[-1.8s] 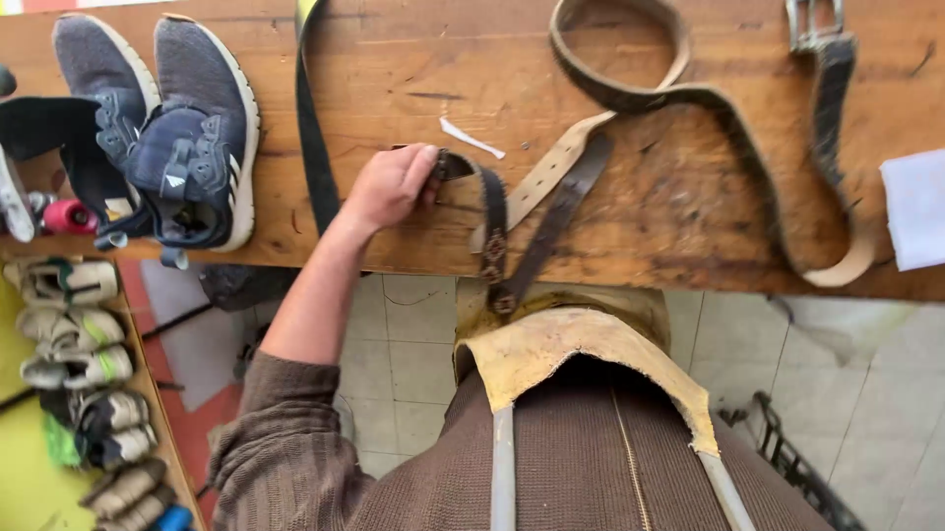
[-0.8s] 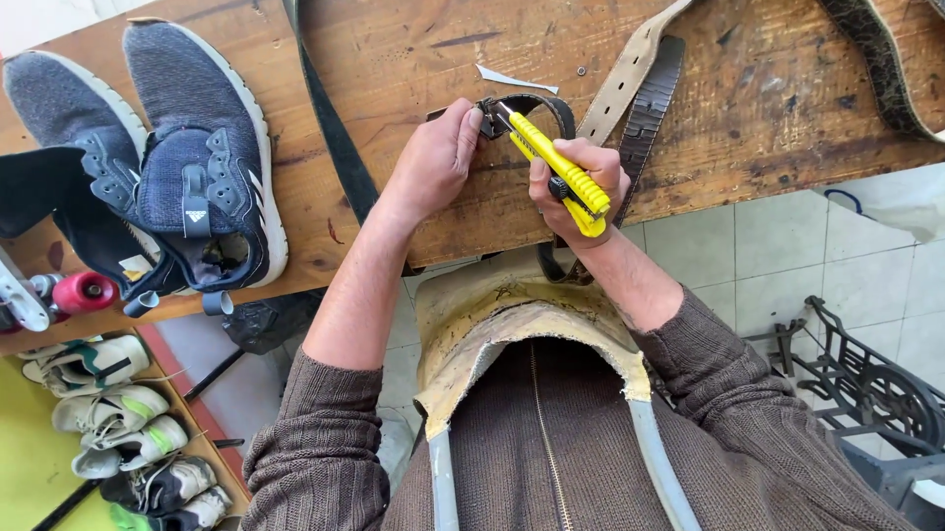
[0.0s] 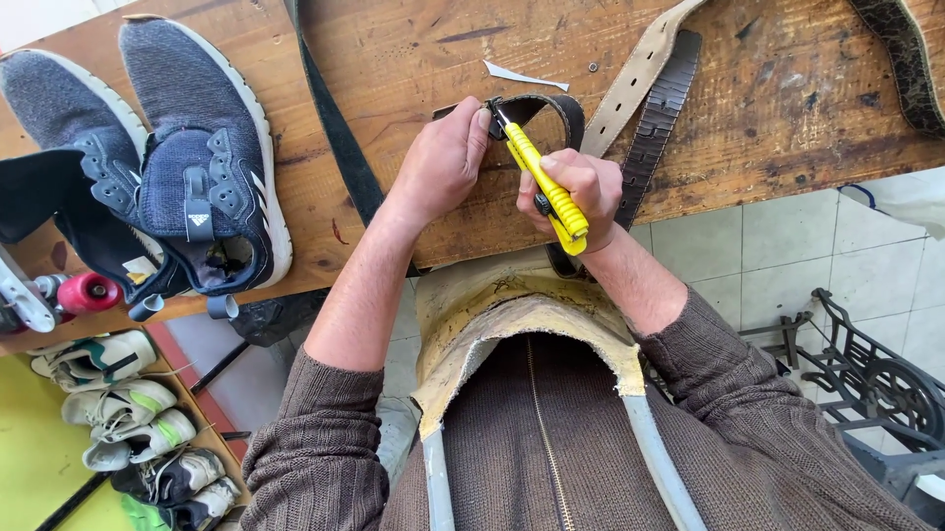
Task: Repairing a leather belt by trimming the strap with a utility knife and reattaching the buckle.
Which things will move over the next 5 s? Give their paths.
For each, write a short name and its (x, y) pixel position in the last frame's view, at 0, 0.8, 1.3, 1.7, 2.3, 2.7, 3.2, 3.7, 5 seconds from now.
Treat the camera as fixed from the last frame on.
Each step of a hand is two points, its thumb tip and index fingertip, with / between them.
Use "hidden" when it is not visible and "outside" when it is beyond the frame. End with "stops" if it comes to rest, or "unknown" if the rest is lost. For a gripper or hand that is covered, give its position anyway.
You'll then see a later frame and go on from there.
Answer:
yellow utility knife: (543, 180) (636, 103) (553, 83) (556, 206) (535, 190) (536, 93) (526, 168) (500, 193) (501, 163)
brown patterned leather belt: (654, 133) (577, 218) (578, 236) (559, 125) (562, 284) (495, 105) (568, 109) (583, 190) (587, 198)
dark metal belt buckle: (481, 117) (480, 119) (456, 126) (464, 121) (450, 112) (458, 113) (444, 111) (444, 108) (451, 108)
left hand: (486, 115)/(484, 134) (483, 109)/(468, 144) (462, 112)/(450, 148) (458, 108)/(444, 135) (448, 96)/(444, 124) (453, 99)/(450, 127) (442, 98)/(436, 124) (441, 93)/(444, 124) (443, 93)/(446, 121)
right hand: (518, 175)/(541, 169) (577, 116)/(628, 70) (546, 88)/(538, 52) (530, 196)/(568, 172) (515, 194)/(544, 168) (524, 93)/(535, 66) (513, 160)/(520, 138) (480, 184)/(501, 179) (485, 159)/(506, 149)

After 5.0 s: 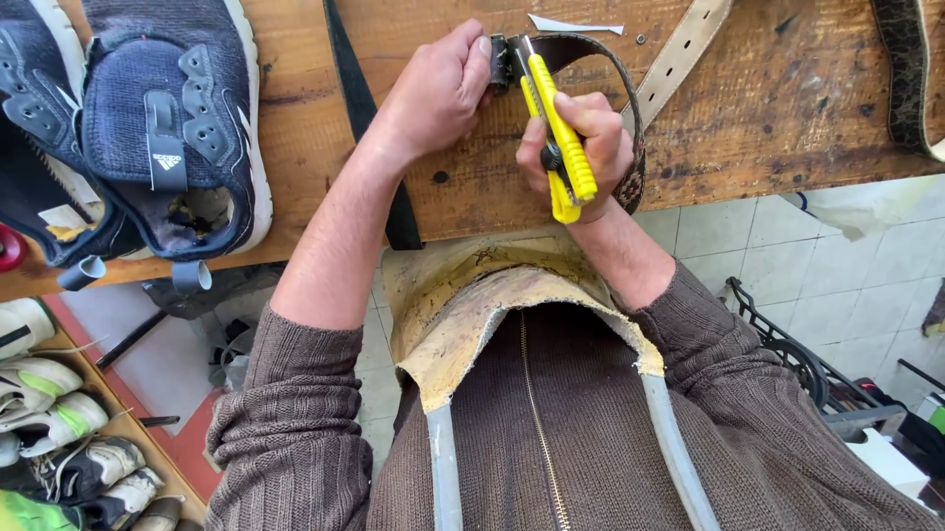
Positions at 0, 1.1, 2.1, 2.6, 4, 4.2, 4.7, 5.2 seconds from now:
yellow utility knife: (555, 130) (541, 146) (527, 150) (529, 144) (667, 47) outside outside outside
brown patterned leather belt: (632, 177) (633, 172) (633, 176) (632, 176) (632, 181) (632, 184) (618, 201) (675, 166)
dark metal belt buckle: (495, 60) (492, 65) (489, 66) (488, 68) (497, 78) (492, 80) (491, 130) (569, 168)
left hand: (490, 42)/(485, 75) (479, 59)/(482, 88) (479, 61)/(482, 90) (477, 63)/(482, 88) (510, 76)/(477, 66) (530, 106)/(467, 27) (507, 152)/(492, 91) (572, 168)/(583, 149)
right hand: (537, 123)/(563, 115) (524, 131)/(545, 129) (500, 137)/(531, 138) (506, 130)/(533, 131) (667, 59)/(654, 21) (648, 25)/outside (581, 133)/(571, 56) (650, 183)/(622, 136)

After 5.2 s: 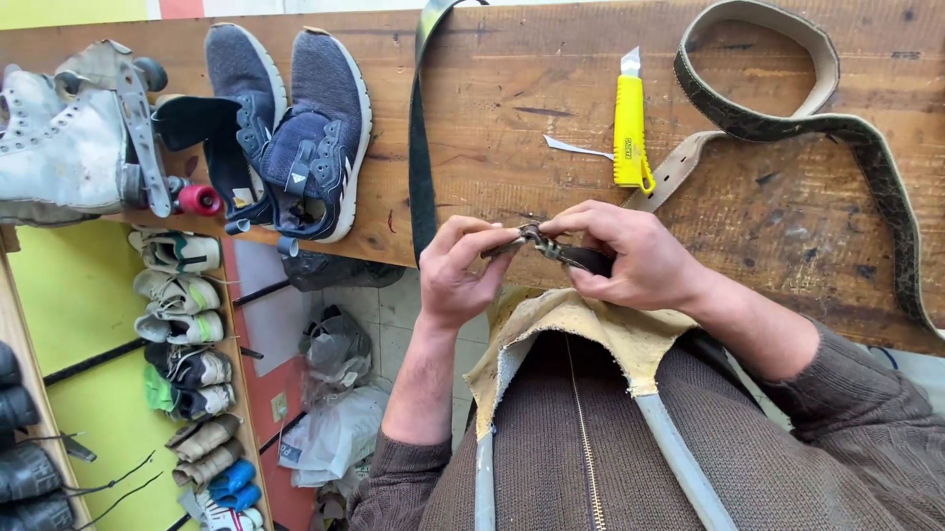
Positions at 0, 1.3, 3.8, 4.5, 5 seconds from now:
brown patterned leather belt: (583, 260) (648, 233) outside (774, 353) (785, 343)
dark metal belt buckle: (506, 240) (470, 236) (561, 299) (601, 286) (618, 274)
left hand: (514, 242)/(513, 230) (459, 188)/(455, 204) (592, 261)/(575, 288) (651, 214)/(657, 233) (664, 188)/(652, 234)
right hand: (564, 267)/(541, 228) (624, 208)/(610, 175) outside (687, 231)/(691, 186) (703, 250)/(689, 205)

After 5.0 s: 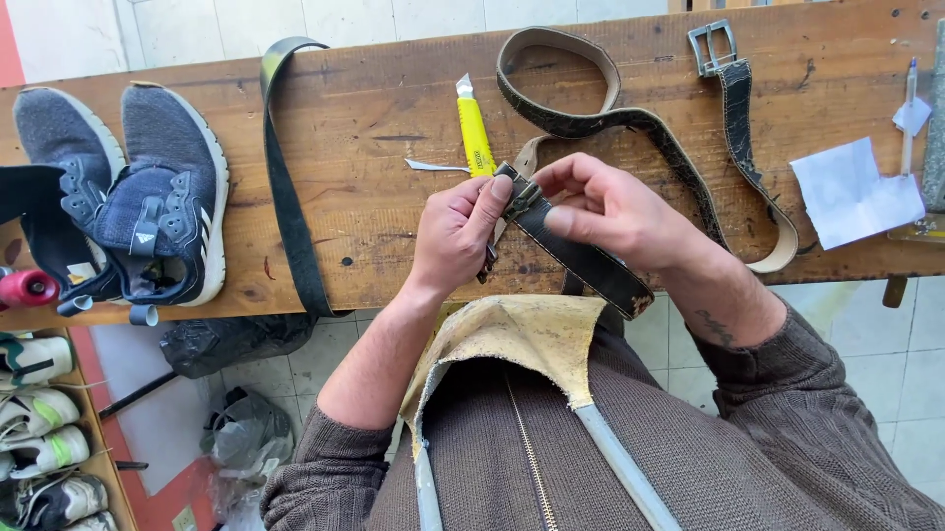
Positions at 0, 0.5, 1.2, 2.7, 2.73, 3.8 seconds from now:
brown patterned leather belt: (605, 276) (568, 270) (620, 124) hidden hidden (516, 136)
dark metal belt buckle: (486, 263) (479, 263) (339, 76) (276, 246) (272, 244) (268, 197)
black leather belt strap: (283, 192) (283, 192) (283, 192) (283, 192) (283, 192) (270, 160)
left hand: (504, 178)/(506, 221) (507, 185)/(498, 211) outside (291, 249)/(284, 216) (290, 250)/(283, 217) (295, 179)/(279, 150)
right hand: (545, 224)/(530, 191) (519, 233)/(519, 256) (762, 322)/(770, 299) (799, 221)/(784, 203) (799, 221)/(784, 203) (345, 202)/(343, 194)

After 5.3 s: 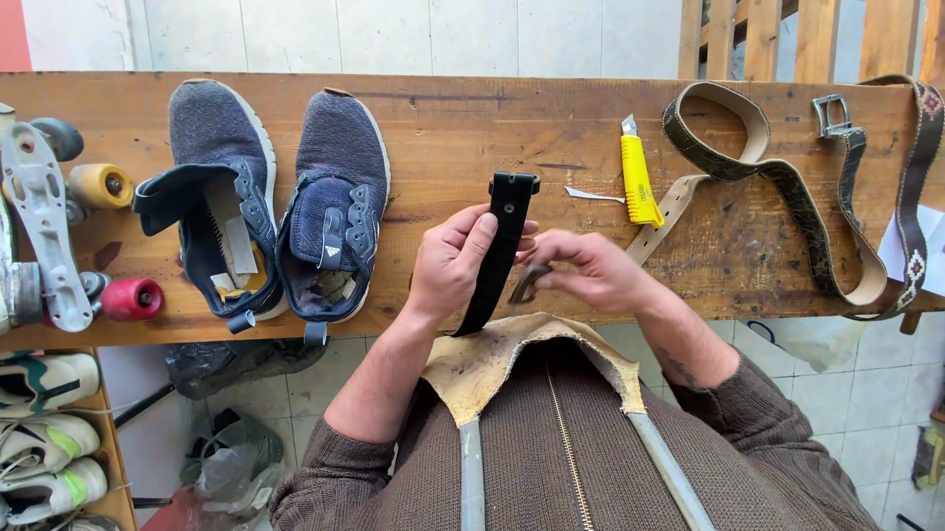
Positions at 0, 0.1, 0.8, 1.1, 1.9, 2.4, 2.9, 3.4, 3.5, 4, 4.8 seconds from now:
dark metal belt buckle: (529, 282) (543, 248) (549, 209) stops
black leather belt strap: (502, 243) (499, 243) (511, 247) (533, 238) (552, 262) (563, 257) (561, 278) (549, 282) (545, 280) (558, 259) (562, 292)
left hand: (496, 216)/(518, 207) (493, 215)/(517, 207) (501, 219)/(520, 209) (537, 244)/(543, 221) (557, 278)/(550, 281) (571, 282)/(557, 284) (568, 306)/(542, 311) (559, 295)/(550, 314) (557, 288)/(554, 315) (572, 277)/(547, 299) (566, 333)/(545, 325)
right hand: (532, 282)/(530, 276) (551, 251)/(547, 247) (558, 216)/(568, 175) (531, 265)/(530, 202) (552, 289)/(533, 242) (583, 219)/(546, 243) (575, 237)/(542, 271) (562, 262)/(534, 264) (556, 279)/(529, 264) (580, 225)/(545, 253) (576, 205)/(550, 239)

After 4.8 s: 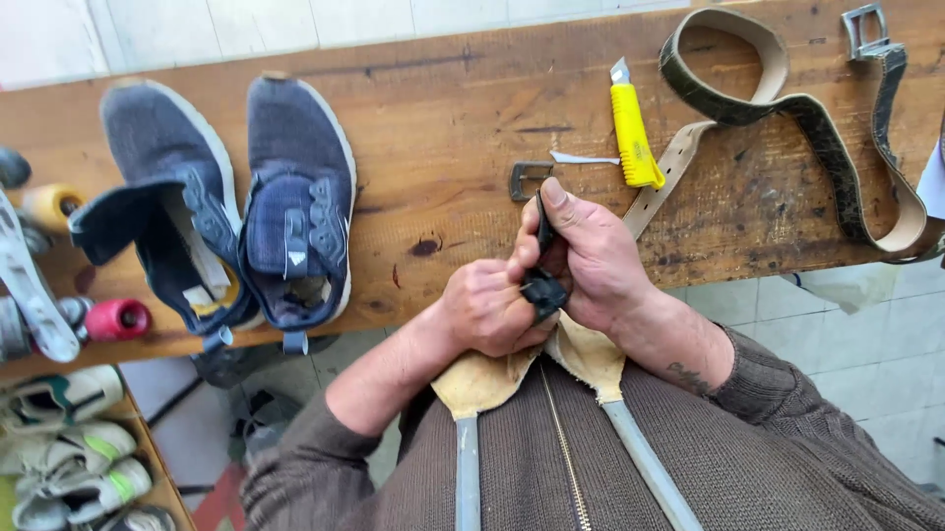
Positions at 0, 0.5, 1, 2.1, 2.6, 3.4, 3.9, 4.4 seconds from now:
black leather belt strap: (543, 280) (539, 244) (530, 246) (530, 253) (554, 258) (530, 264) stops
left hand: (550, 324)/(529, 314) (541, 283)/(530, 292) (530, 276)/(547, 277) (512, 252)/(519, 251) (527, 265)/(525, 239) (528, 261)/(537, 283) (521, 256)/(528, 276) (537, 260)/(538, 275)
right hand: (552, 182)/(526, 222) (611, 169)/(548, 189) (585, 190)/(525, 192) (553, 240)/(531, 212) (543, 260)/(544, 225) (550, 248)/(551, 235) (550, 253)/(548, 231) (544, 259)/(544, 224)

